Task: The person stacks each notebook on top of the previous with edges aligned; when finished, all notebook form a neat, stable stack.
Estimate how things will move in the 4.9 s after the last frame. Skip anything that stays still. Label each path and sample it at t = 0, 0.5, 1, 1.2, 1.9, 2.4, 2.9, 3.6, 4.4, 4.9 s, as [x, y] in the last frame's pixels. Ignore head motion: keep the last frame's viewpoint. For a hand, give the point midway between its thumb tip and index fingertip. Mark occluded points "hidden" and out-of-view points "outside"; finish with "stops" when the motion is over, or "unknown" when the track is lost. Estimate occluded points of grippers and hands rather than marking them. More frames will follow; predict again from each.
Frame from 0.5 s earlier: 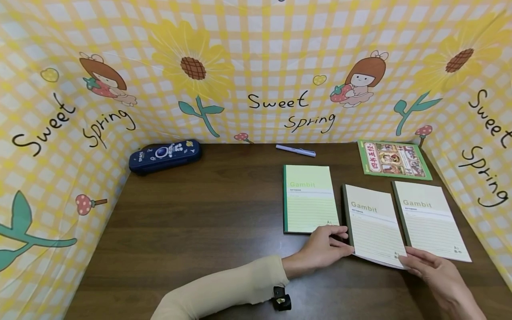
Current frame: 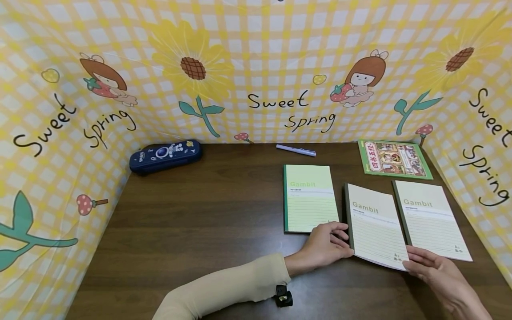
cream Gambit notebook with dark spine: [377, 226] [371, 218] [349, 208] [339, 206] [319, 201] [313, 199] stops
left hand: [341, 239] [334, 233] [314, 224] [305, 223] [286, 219] [280, 217] [279, 218] [279, 217] [313, 217] [344, 229]
right hand: [391, 252] [386, 244] [364, 233] [355, 230] [334, 221] [328, 219] [326, 218] [326, 218] [360, 221] [396, 228]

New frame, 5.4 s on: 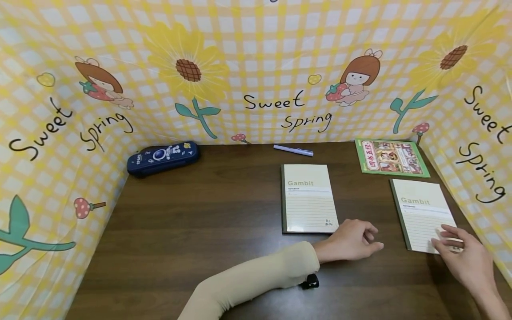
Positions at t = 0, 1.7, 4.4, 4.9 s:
cream Gambit notebook with dark spine: [426, 216] [427, 217] [418, 222] [406, 215]
left hand: [369, 238] [401, 242] [377, 232] [363, 228]
right hand: [426, 231] [450, 245] unknown

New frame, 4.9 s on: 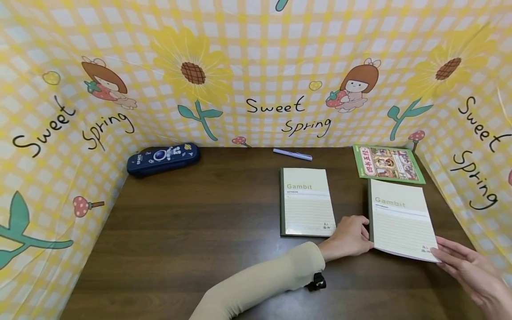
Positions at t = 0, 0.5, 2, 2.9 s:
cream Gambit notebook with dark spine: [402, 220] [384, 213] [325, 202] hidden
left hand: [360, 232] [343, 228] [292, 222] unknown

